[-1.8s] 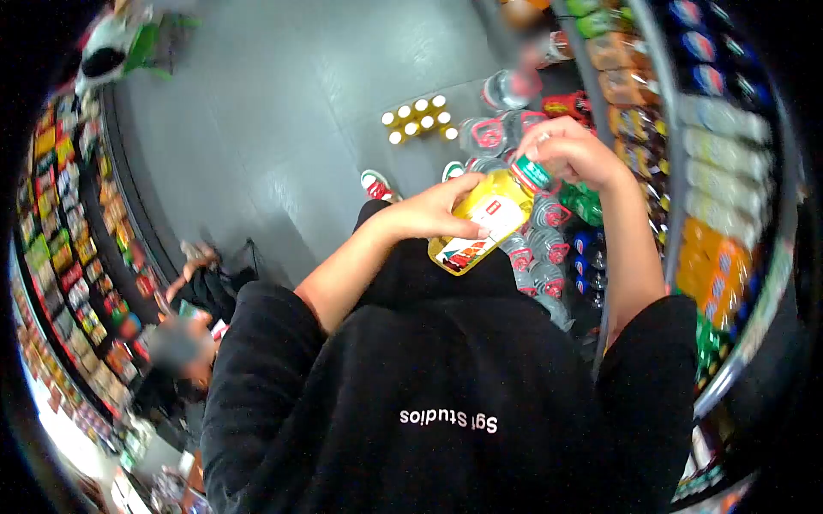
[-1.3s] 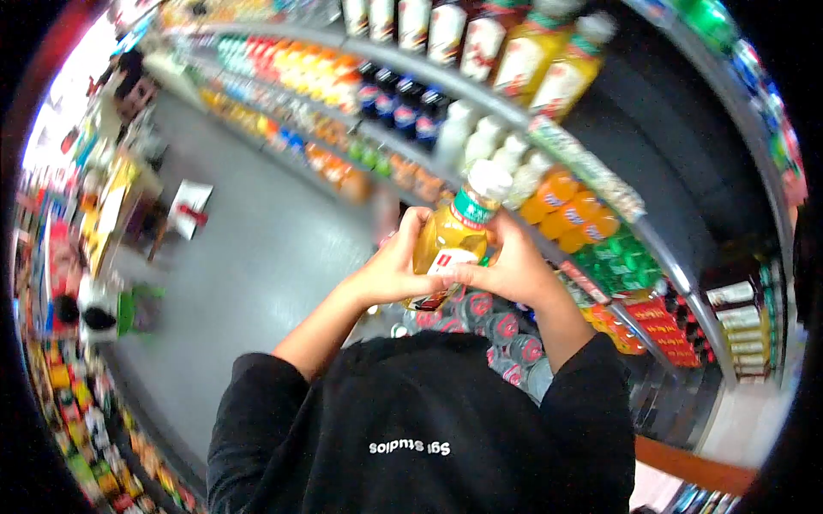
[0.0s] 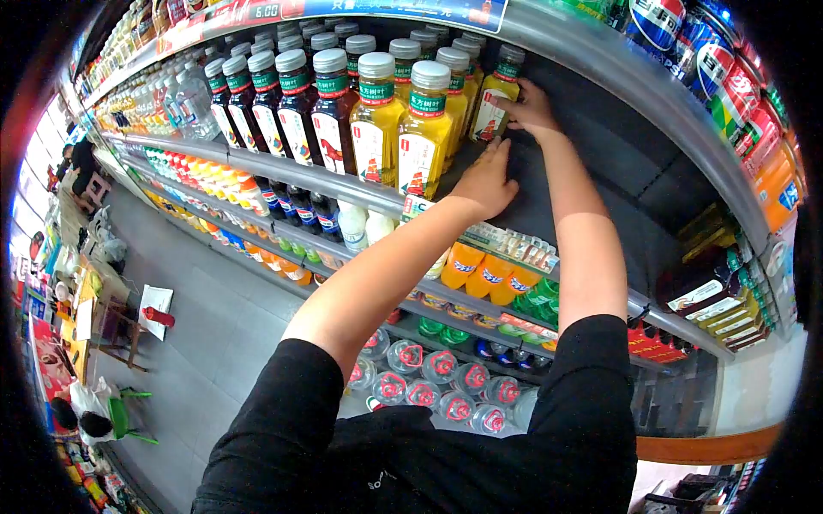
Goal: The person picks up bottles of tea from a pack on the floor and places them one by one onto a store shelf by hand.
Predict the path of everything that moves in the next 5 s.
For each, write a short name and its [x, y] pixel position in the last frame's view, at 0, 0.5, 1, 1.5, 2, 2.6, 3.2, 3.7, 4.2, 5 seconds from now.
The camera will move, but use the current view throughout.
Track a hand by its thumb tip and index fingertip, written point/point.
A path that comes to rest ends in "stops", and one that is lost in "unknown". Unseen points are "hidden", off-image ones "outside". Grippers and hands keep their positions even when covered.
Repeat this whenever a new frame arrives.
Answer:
yellow tea bottle with white cap: [495, 98] [493, 98] hidden hidden hidden hidden [374, 56] [374, 56] [374, 56] hidden
yellow tea bottle with white cap: [337, 388] [337, 388] [337, 388] [337, 388] [337, 390] [299, 432] [219, 485] [375, 173] [378, 105] [370, 92]
left hand: [512, 182]/[504, 138] [508, 174]/[506, 138] [333, 382]/[336, 376] [318, 463]/[317, 460] [326, 449]/[325, 447] [309, 447]/[303, 422] [243, 509]/[228, 452] [350, 323]/[331, 219] [389, 204]/[375, 145] [392, 184]/[381, 139]
right hand: [488, 98]/[497, 80] [490, 96]/[504, 73] [425, 355]/[425, 353] [350, 403]/[344, 391] [340, 393]/[339, 388] [299, 417]/[304, 413] [222, 509]/[218, 456] [360, 200]/[404, 112] [354, 117]/[403, 69] [356, 110]/[397, 61]

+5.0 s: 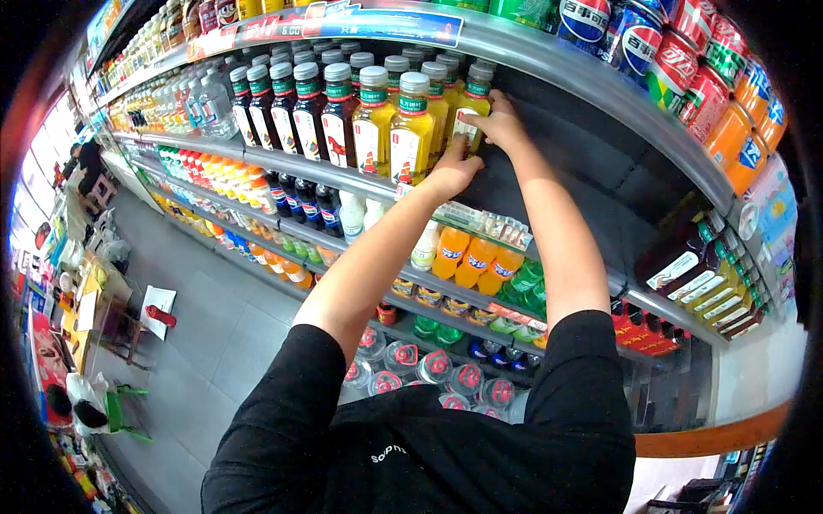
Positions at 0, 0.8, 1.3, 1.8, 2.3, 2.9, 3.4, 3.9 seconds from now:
yellow tea bottle with white cap: [338, 394] [338, 394] [338, 394] [338, 394] [313, 420] [331, 392] [470, 258] [475, 132]
left hand: [480, 161]/[468, 138] [335, 325]/[339, 331] [307, 440]/[308, 439] [315, 446]/[315, 446] [305, 453]/[305, 452] [333, 414]/[322, 390] [461, 302]/[446, 246] [475, 192]/[462, 153]
right hand: [459, 119]/[479, 94] [453, 211]/[460, 212] [343, 400]/[346, 395] [313, 422]/[306, 411] [301, 421]/[302, 414] [301, 363]/[301, 356] [456, 290]/[477, 242] [463, 135]/[486, 102]

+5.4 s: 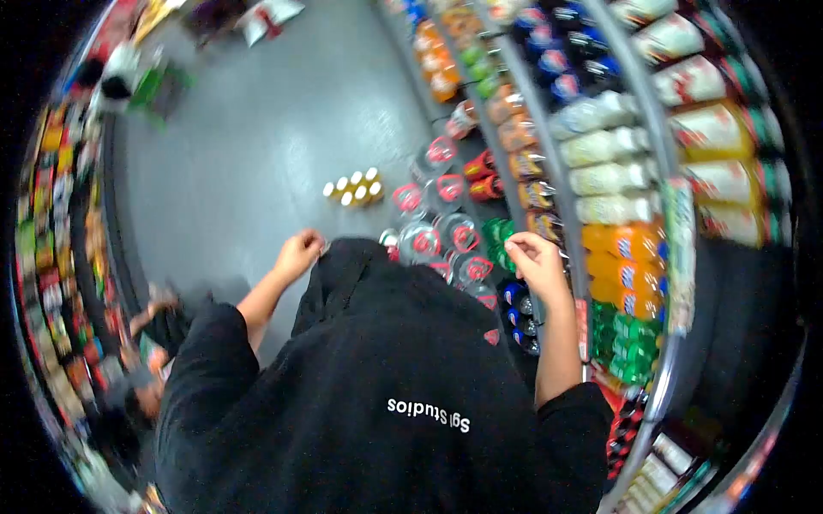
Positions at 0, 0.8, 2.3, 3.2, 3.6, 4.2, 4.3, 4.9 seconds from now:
yellow tea bottle with white cap: [347, 198] [347, 198] [598, 224] [725, 229] [725, 216] [727, 217] stops
left hand: [319, 244]/[319, 242] [324, 235]/[324, 235] [581, 311]/[615, 221] [690, 245]/[733, 221] [692, 259]/[732, 232] [688, 265]/[728, 233] [686, 265]/[726, 229] [681, 248]/[719, 217]
right hand: [507, 247]/[508, 245] [346, 207]/[344, 193] [673, 320]/[677, 264] [734, 256]/[761, 258] [735, 231]/[755, 243] [735, 225]/[756, 239] [734, 224]/[755, 237] [737, 243]/[748, 254]

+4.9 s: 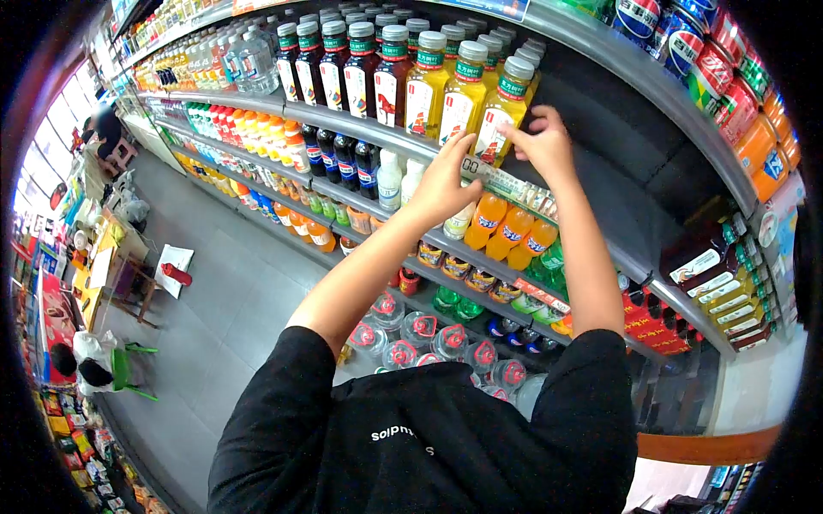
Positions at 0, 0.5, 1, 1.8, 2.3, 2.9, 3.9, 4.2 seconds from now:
yellow tea bottle with white cap: hidden hidden [309, 359] [322, 362] [303, 366] [344, 306] [566, 109] [560, 106]
left hand: [477, 182]/[471, 134] [479, 193]/[473, 149] [319, 377]/[317, 370] [322, 407]/[322, 406] [313, 397]/[304, 388] [373, 344]/[362, 301] [574, 154]/[556, 126] [570, 154]/[553, 125]
right hand: [500, 124]/[530, 111] [495, 146]/[507, 130] [418, 278]/[419, 277] [331, 363]/[338, 352] [322, 351]/[329, 346] [355, 316]/[362, 288] [557, 90]/[570, 93] [549, 87]/[562, 88]

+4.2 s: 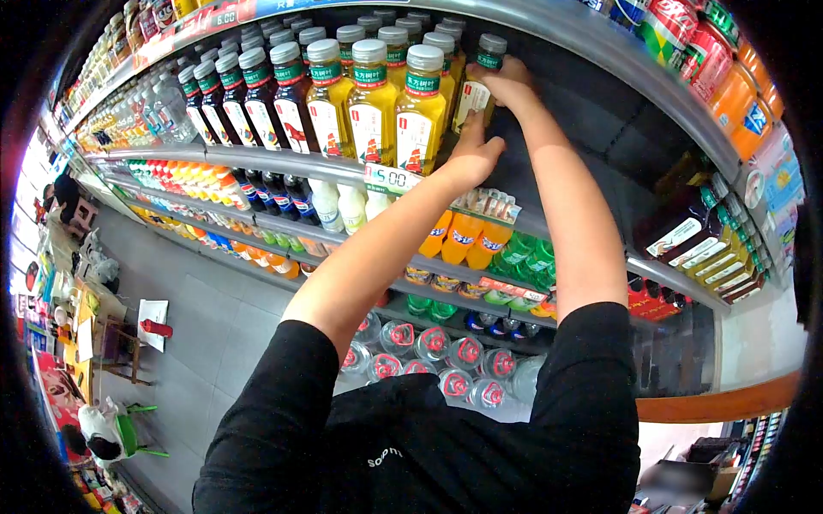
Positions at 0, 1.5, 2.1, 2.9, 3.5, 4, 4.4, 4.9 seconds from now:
yellow tea bottle with white cap: [477, 87] hidden hidden hidden [513, 60] stops
yellow tea bottle with white cap: [324, 371] [324, 371] [324, 371] [311, 405] [332, 390] [511, 155] [472, 105] [462, 98]
left hand: [501, 140]/[478, 109] [293, 409]/[296, 410] [326, 421]/[328, 421] [304, 423]/[289, 410] [326, 429]/[312, 383] [486, 274]/[476, 212] [507, 191]/[484, 137] [502, 184]/[474, 137]
right hand: [467, 67]/[483, 65] [385, 342]/[387, 337] [325, 382]/[322, 365] [294, 390]/[301, 391] [308, 407]/[309, 376] [544, 129]/[545, 110] [481, 73]/[486, 66] [463, 68]/[470, 58]

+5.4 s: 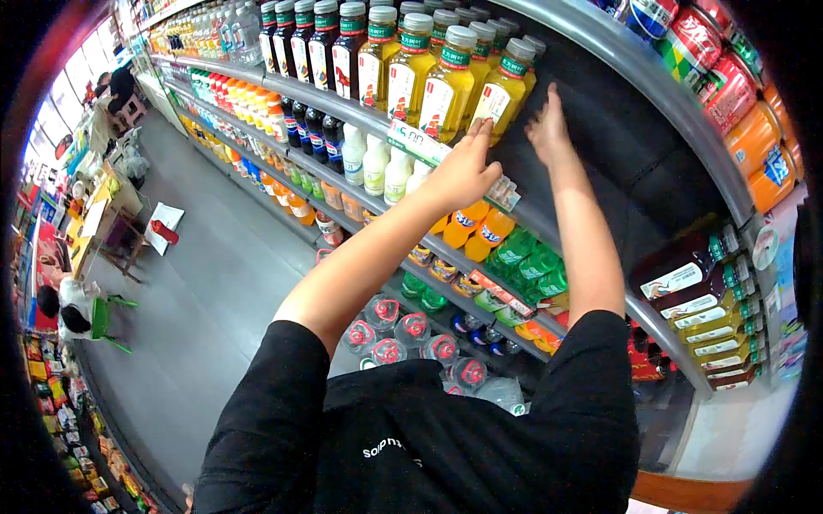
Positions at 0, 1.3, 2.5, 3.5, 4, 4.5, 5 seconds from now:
yellow tea bottle with white cap: [273, 341] [273, 341] [265, 357] [463, 232] [471, 117] [455, 117] [462, 115]
left hand: [495, 163]/[484, 119] [251, 383]/[252, 379] [242, 359]/[237, 354] [417, 263]/[412, 213] [412, 177]/[424, 142] [424, 184]/[433, 147] [432, 185]/[438, 149]
right hand: [551, 82]/[545, 103] [294, 318]/[297, 322] [248, 330]/[254, 333] [445, 236]/[471, 208] [452, 105]/[479, 84] [445, 89]/[465, 80] [453, 138]/[478, 128]

